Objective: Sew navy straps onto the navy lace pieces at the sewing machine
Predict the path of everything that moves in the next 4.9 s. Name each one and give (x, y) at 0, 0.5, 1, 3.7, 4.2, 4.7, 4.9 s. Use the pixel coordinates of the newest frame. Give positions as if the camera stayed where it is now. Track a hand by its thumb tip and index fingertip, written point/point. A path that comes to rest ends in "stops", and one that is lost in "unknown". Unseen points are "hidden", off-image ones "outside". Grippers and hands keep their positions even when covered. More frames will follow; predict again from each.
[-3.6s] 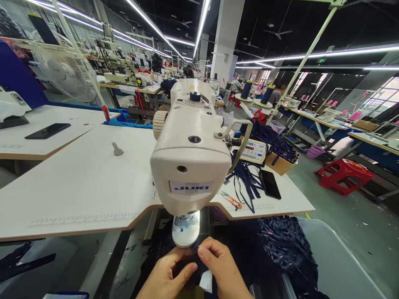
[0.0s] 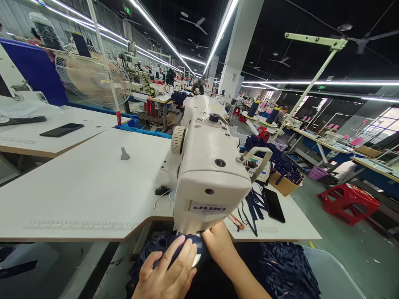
navy lace piece: (184, 249) (179, 246) (176, 246) (208, 275) (183, 285) (194, 252) (192, 247)
navy strap: hidden hidden hidden hidden (204, 279) (204, 235) hidden
right hand: (202, 223)/(198, 224) (200, 218)/(192, 221) (200, 218)/(193, 219) outside outside/(181, 298) (201, 253)/(206, 251) (207, 242)/(206, 233)

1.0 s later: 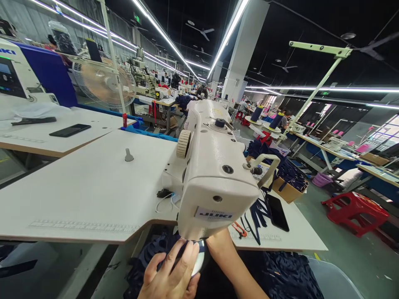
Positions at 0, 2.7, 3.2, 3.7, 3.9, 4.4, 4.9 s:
navy lace piece: (178, 252) (208, 284) (184, 294) (196, 259) (194, 254) (191, 251) (190, 250)
navy strap: hidden hidden (206, 288) (206, 242) hidden hidden hidden
right hand: (202, 224)/(195, 224) outside outside (203, 260)/(208, 258) (209, 249)/(208, 240) (205, 239)/(200, 243) (205, 237)/(197, 241)

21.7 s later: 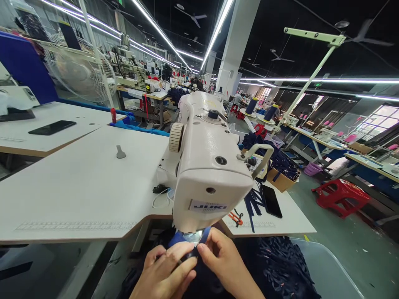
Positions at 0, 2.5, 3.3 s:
left hand: (191, 270)/(195, 258) (187, 265)/(197, 249) (187, 262)/(193, 246)
right hand: (201, 248)/(203, 252) (202, 224)/(198, 224) (199, 215)/(190, 208)

